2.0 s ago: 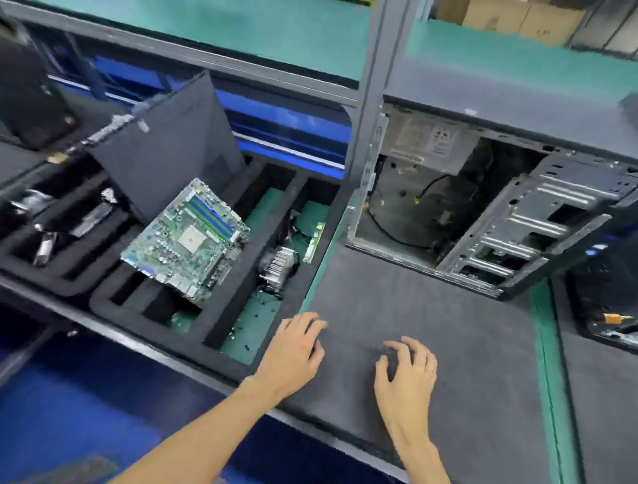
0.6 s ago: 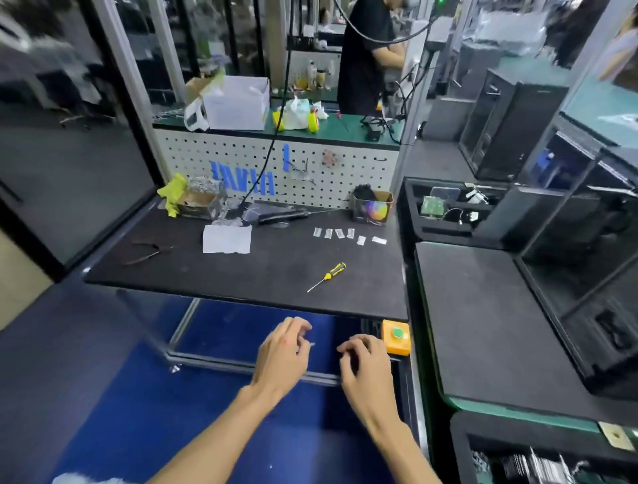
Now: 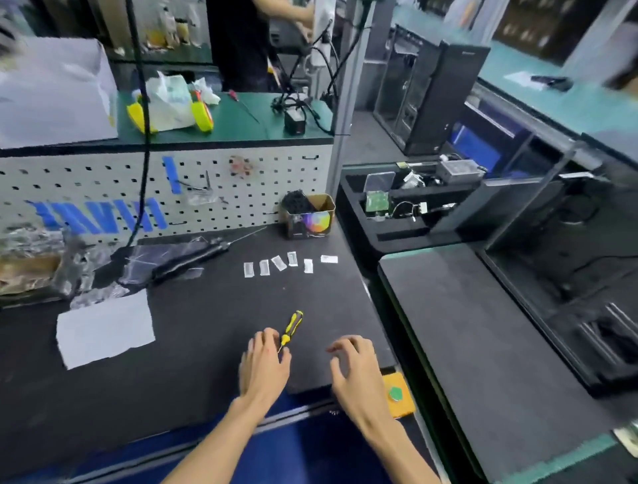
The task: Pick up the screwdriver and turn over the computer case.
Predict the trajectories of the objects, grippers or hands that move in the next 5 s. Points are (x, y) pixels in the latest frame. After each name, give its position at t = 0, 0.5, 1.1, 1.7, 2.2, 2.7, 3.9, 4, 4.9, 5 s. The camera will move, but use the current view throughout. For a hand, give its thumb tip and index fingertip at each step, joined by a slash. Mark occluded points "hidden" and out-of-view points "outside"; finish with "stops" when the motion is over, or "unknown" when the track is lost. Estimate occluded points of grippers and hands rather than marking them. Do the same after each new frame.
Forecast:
yellow and black screwdriver: (286, 337) (296, 331) (588, 435) hidden hidden hidden hidden hidden hidden hidden
left hand: (286, 347)/(279, 340) (297, 335)/(291, 332) (573, 438)/(587, 434) unknown
right hand: (335, 360)/(327, 353) (344, 350)/(337, 346) outside/(627, 473) unknown

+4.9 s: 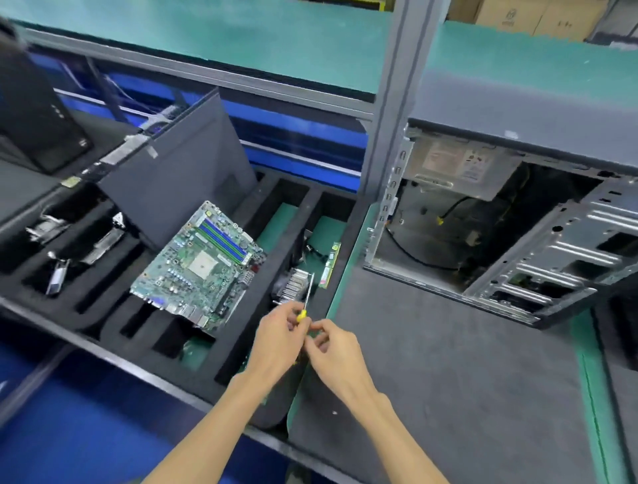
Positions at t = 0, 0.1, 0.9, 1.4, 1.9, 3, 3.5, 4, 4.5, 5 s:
yellow and black screwdriver: (302, 314) (277, 312) (241, 313) stops
open dark gray computer case with silver drive cage: (513, 210) (513, 210) (513, 210) (513, 210) (513, 210) (504, 200) (504, 208) (503, 230) (504, 282) (457, 364)
left hand: (306, 318)/(306, 310) (282, 313)/(281, 303) (251, 313)/(240, 299) (280, 291)/(268, 282) (377, 261)/(361, 239) (393, 215)/(387, 208) (394, 221)/(391, 216) (387, 239)/(381, 240) (379, 246)/(370, 252) (375, 283)/(350, 283)
right hand: (305, 335)/(305, 334) (291, 331)/(287, 328) (274, 321)/(267, 322) (293, 309)/(287, 310) (431, 292)/(430, 291) (601, 270)/outside (600, 284)/outside (608, 316)/outside outside (597, 381)/(637, 402)

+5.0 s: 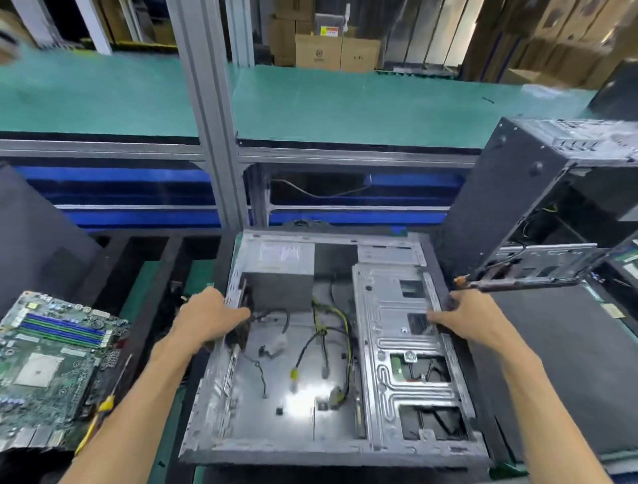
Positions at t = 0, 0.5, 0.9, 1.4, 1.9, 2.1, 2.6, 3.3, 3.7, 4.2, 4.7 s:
open dark gray computer case with silver drive cage: (334, 349) (342, 343) (343, 344) (337, 344) (335, 338) (334, 333) (332, 318) (329, 302) (329, 295) stops
left hand: (243, 309)/(219, 319) (250, 310)/(225, 315) (244, 263)/(247, 285) (246, 285)/(240, 271) (246, 274)/(245, 264) (245, 269)/(244, 261) (246, 258)/(245, 251) (248, 245)/(243, 241) (246, 252)/(235, 237) (142, 307)/(145, 292) (73, 392)/(69, 386)
right hand: (423, 316)/(449, 319) (421, 302)/(442, 284) (421, 277)/(436, 281) (427, 280)/(433, 285) (424, 274)/(424, 287) (421, 269)/(421, 285) (414, 255)/(415, 268) (409, 245)/(419, 247) (379, 231)/(391, 215) (183, 272)/(181, 239) (55, 388)/(53, 360)

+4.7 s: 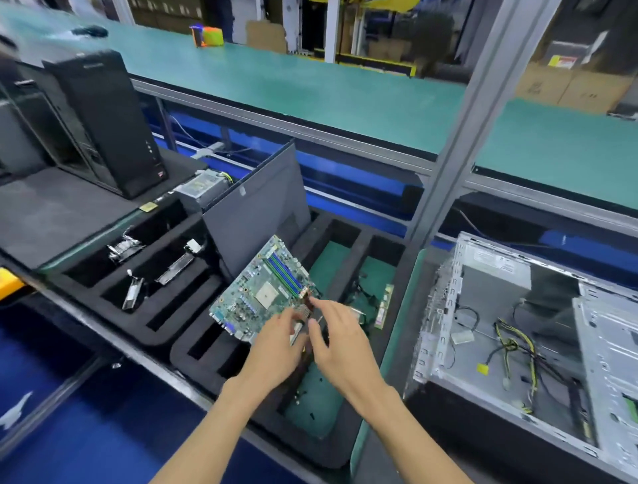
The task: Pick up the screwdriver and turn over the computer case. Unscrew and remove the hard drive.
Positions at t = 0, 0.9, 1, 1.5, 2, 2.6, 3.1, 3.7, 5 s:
yellow and black screwdriver: hidden (369, 283) (412, 281) (588, 345) outside outside outside outside outside
left hand: (308, 328)/(305, 321) (371, 298)/(367, 282) (412, 297)/(408, 281) (587, 359)/(584, 347) (630, 362)/outside (612, 400)/(579, 385) (606, 399)/(585, 385) stops
right hand: (312, 321)/(310, 298) (376, 320)/(382, 300) (412, 314)/(421, 298) (586, 373)/(608, 379) outside outside outside outside outside

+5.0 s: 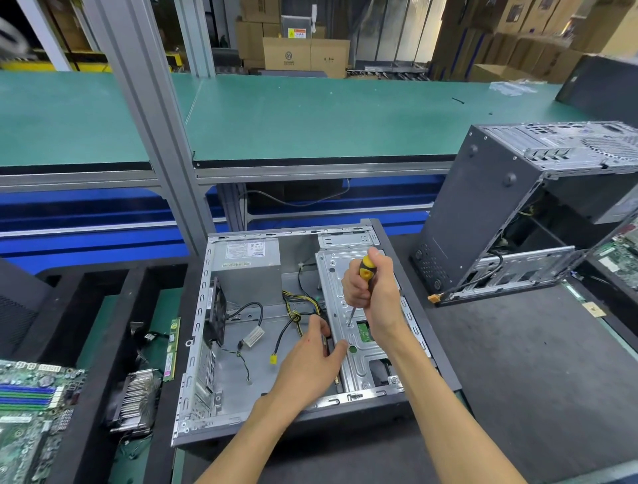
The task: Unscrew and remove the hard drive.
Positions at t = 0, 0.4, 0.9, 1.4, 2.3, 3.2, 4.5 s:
left hand: (345, 338)/(329, 333) (346, 338)/(329, 335) (347, 337)/(330, 334) (346, 339)/(330, 336) (347, 338)/(330, 336) (345, 338)/(326, 329) (348, 343)/(347, 339)
right hand: (364, 249)/(362, 287) (380, 245)/(365, 279) (363, 259)/(370, 280) (360, 242)/(351, 261) (358, 245)/(353, 263) (366, 245)/(349, 261) (374, 250)/(363, 257)

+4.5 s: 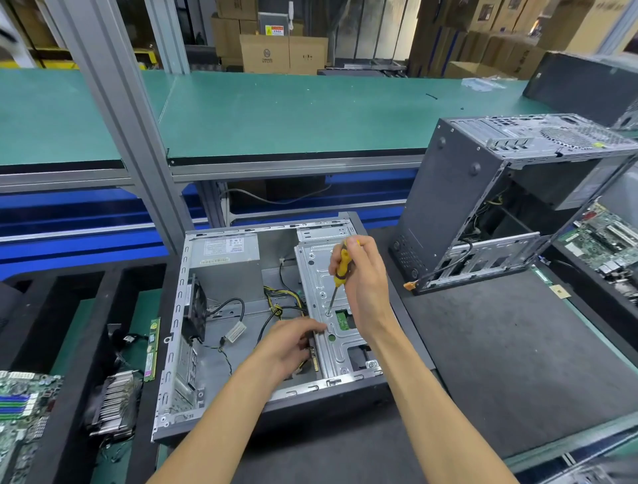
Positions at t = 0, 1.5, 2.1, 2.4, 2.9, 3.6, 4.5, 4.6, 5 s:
yellow and black screwdriver: (339, 279) (343, 283) (338, 281) (337, 280) (339, 288) (341, 280) (357, 278) (360, 278) (352, 278)
left hand: (327, 332)/(326, 328) (326, 332)/(332, 320) (342, 284)/(366, 257) (345, 275)/(360, 260) (342, 273)/(362, 256) (366, 278)/(342, 270) (381, 277)/(352, 264) (381, 281)/(370, 266) (374, 272)/(353, 258)
right hand: (347, 239)/(337, 247) (360, 232)/(334, 260) (320, 279)/(309, 285) (321, 289)/(323, 285) (331, 300)/(323, 305) (328, 303)/(334, 315) (334, 304)/(335, 322) (336, 304)/(336, 322) (332, 301)/(332, 315)

